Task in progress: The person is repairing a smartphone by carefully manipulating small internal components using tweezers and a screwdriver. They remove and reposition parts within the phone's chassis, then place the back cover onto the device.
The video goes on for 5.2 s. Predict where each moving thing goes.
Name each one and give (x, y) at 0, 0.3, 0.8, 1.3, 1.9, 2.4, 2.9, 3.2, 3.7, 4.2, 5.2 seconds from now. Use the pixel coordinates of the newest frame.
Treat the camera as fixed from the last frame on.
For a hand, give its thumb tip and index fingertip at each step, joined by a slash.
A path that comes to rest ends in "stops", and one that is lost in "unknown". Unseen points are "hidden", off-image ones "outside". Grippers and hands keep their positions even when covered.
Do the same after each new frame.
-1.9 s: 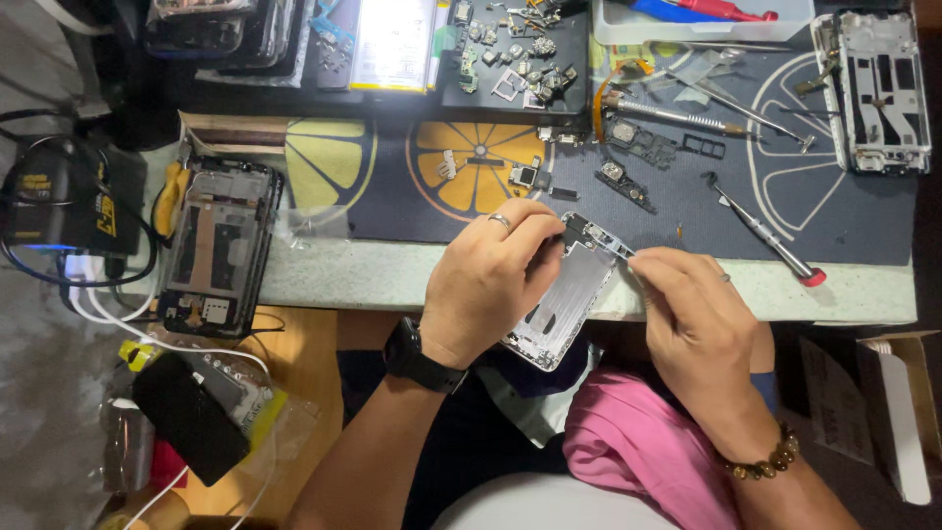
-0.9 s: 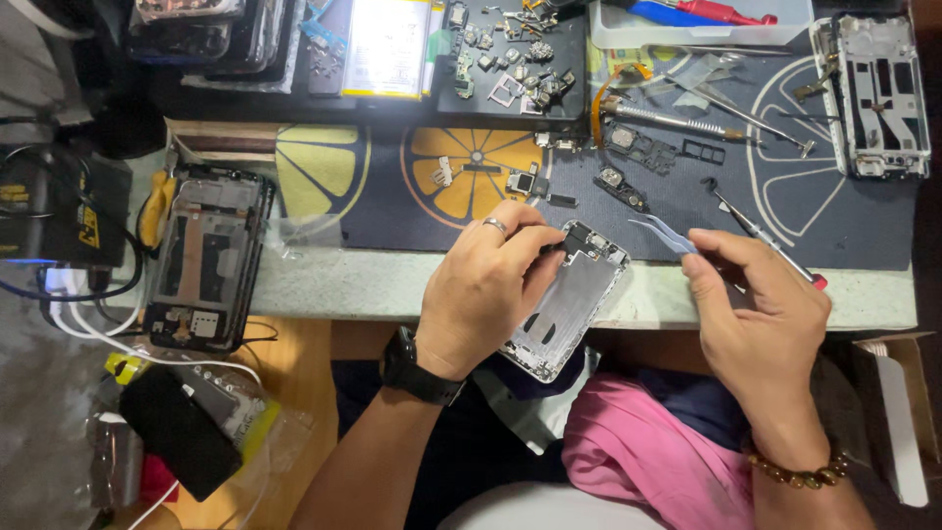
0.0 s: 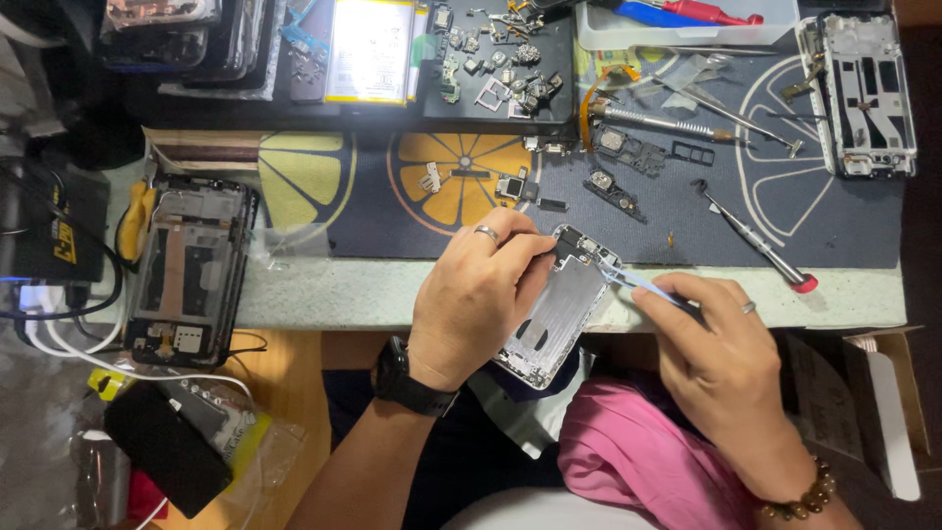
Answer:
silver phone back housing: (553, 308) (554, 307) (559, 308) (560, 310) (579, 308) (597, 304) (597, 308) stops
light blue curved tweezers: (651, 290) (638, 300) (633, 304) (635, 299) (655, 285) (659, 269) (658, 270) (653, 276) (648, 290) (641, 286) (638, 275)
left hand: (546, 263)/(546, 246) (547, 264)/(548, 244) (548, 263)/(547, 248) (543, 273)/(552, 241) (555, 384)/(582, 277) (579, 352)/(587, 269) (584, 357)/(590, 277) (577, 356)/(588, 283) (568, 403)/(583, 289) (596, 393)/(583, 288) (599, 387)/(584, 286)
right hand: (658, 325)/(643, 290) (640, 337)/(621, 298) (635, 341)/(616, 299) (649, 327)/(633, 299) (675, 314)/(655, 282) (689, 293)/(667, 269) (682, 296)/(662, 271) (674, 301)/(656, 277) (652, 300)/(654, 275) (644, 294)/(648, 273) (645, 287)/(646, 269)

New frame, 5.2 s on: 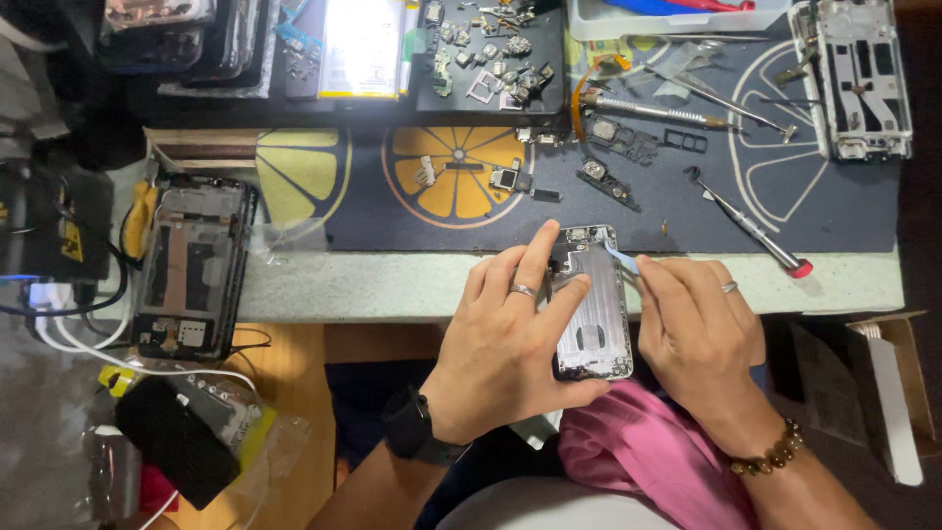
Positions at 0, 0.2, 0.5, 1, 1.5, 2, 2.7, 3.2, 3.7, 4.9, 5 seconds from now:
light blue curved tweezers: (636, 266) (634, 267) (659, 264) (675, 263) (666, 266) (699, 242) (678, 228) stops
small metal bracket: hidden hidden hidden hidden hidden hidden hidden hidden (595, 235) (618, 231) (618, 232)
right hand: (644, 279)/(645, 260) (655, 283)/(643, 258) (650, 279)/(652, 255) (653, 268)/(656, 252) (651, 266)/(653, 251) (683, 241)/(695, 225) (609, 258)/(594, 231) (594, 240)/(598, 231) (603, 239)/(607, 234) (628, 232)/(628, 222) (627, 233)/(627, 222)

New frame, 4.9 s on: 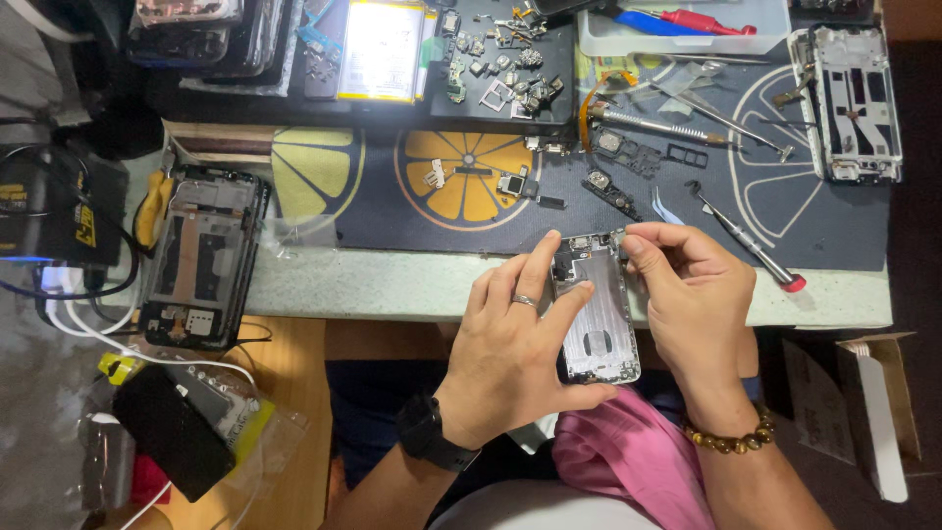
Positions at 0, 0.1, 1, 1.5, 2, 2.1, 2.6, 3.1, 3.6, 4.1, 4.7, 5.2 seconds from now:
small metal bracket: (620, 237) (620, 238) (627, 232) (792, 143) hidden hidden hidden hidden hidden hidden hidden hidden
right hand: (629, 238)/(630, 229) (628, 239)/(629, 229) (638, 237)/(637, 227) (809, 145)/(811, 139) (702, 209)/(703, 210) (638, 252)/(636, 237) (591, 258)/(598, 241) (590, 261)/(590, 234) (594, 262)/(593, 236) (585, 267)/(592, 257) (572, 253)/(582, 255) (575, 255)/(585, 258)

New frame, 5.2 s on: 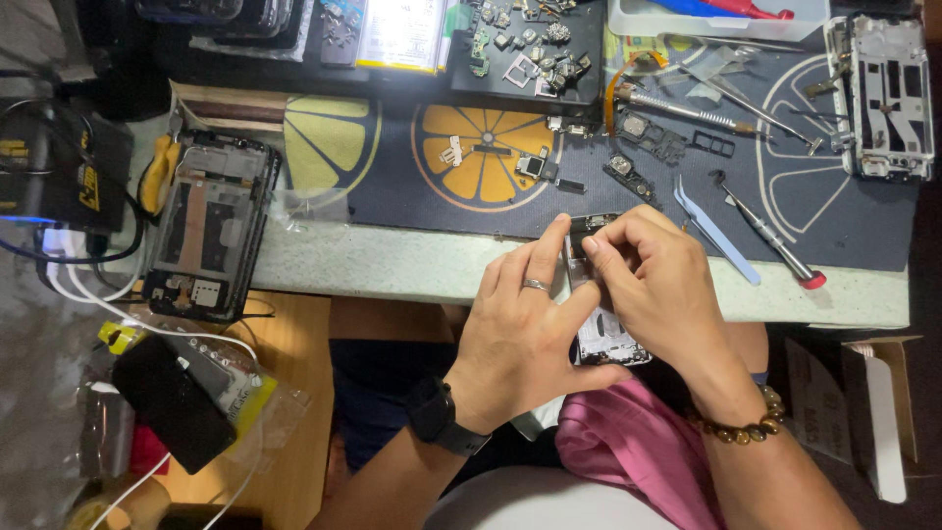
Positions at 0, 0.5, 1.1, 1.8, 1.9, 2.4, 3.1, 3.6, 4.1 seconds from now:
light blue curved tweezers: (717, 236) (717, 236) (717, 236) (701, 236) (675, 251) (655, 257) (643, 266) stops
left hand: (618, 375)/(600, 274) (622, 373)/(601, 268) (615, 373)/(600, 282) (585, 270)/(575, 248) stops
right hand: (590, 242)/(600, 246) (594, 239)/(603, 248) (634, 256)/(643, 229) (698, 240)/(709, 232) (687, 266)/(688, 251) (659, 271)/(662, 250) (647, 277)/(653, 261) (650, 276)/(651, 254) (639, 272)/(647, 258)

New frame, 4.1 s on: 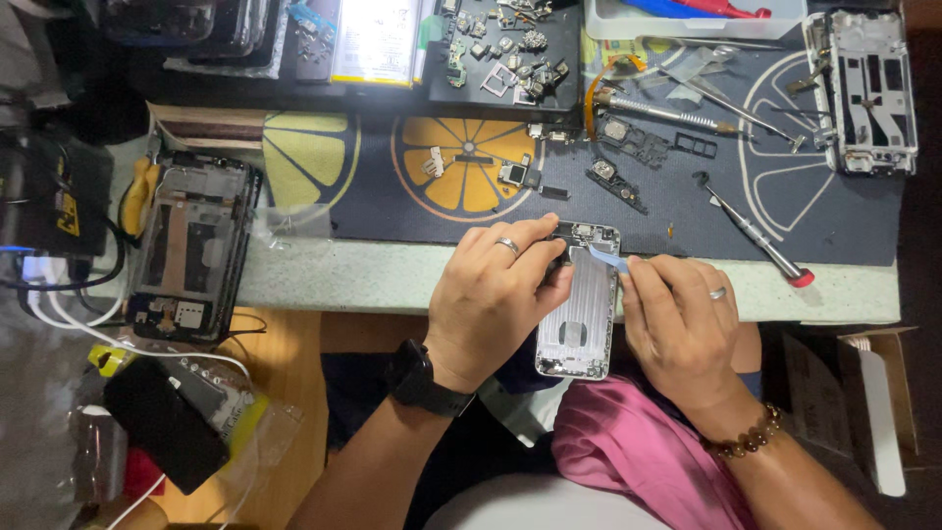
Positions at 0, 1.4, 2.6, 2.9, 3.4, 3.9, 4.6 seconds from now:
light blue curved tweezers: (623, 265) (620, 256) (693, 227) stops
left hand: (567, 269)/(557, 246) (568, 270)/(559, 241) (567, 271)/(560, 238) (569, 272)/(557, 232) (577, 285)/(558, 220) (580, 281)/(559, 223) (582, 277)/(568, 215)
right hand: (626, 273)/(633, 259) (644, 288)/(628, 250) (578, 247)/(581, 228) (575, 248)/(577, 227) (569, 252)/(578, 236) (577, 248)/(584, 246) (580, 254)/(586, 235)

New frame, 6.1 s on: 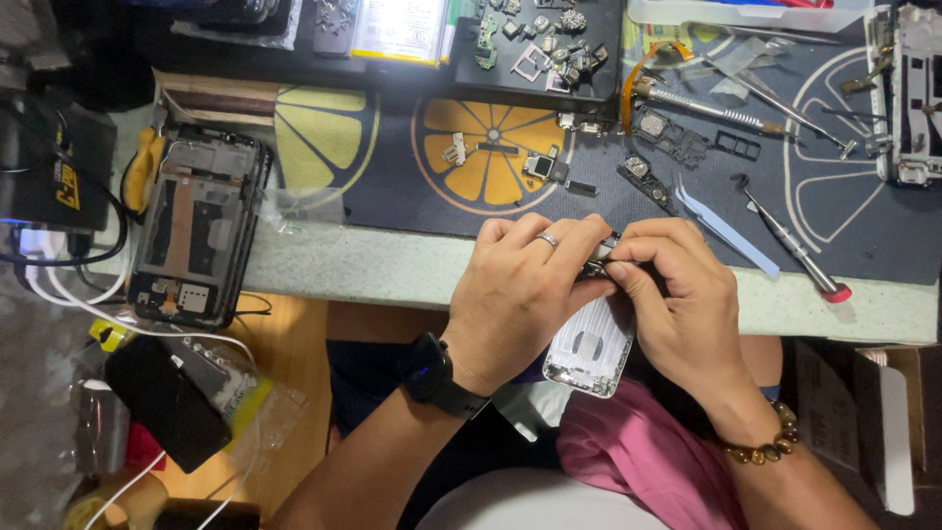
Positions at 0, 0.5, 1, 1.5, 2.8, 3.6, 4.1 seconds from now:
silver phone back housing: (596, 318) (600, 323) (601, 325) (598, 322) (621, 276) stops
small black flex cable with metal parts: (601, 258) (607, 258) (608, 258) (604, 258) (628, 186) (641, 187) (641, 191)
left hand: (611, 285)/(603, 230) (613, 293)/(611, 221) (609, 306)/(608, 237) (610, 324)/(608, 235) (615, 180)/(612, 138) (622, 207)/(624, 184) (623, 210)/(626, 207)
right hand: (615, 264)/(621, 254) (622, 263)/(628, 250) (619, 261)/(623, 245) (614, 266)/(619, 255) (661, 180)/(652, 159) (656, 192)/(660, 174) (660, 190)/(664, 183)

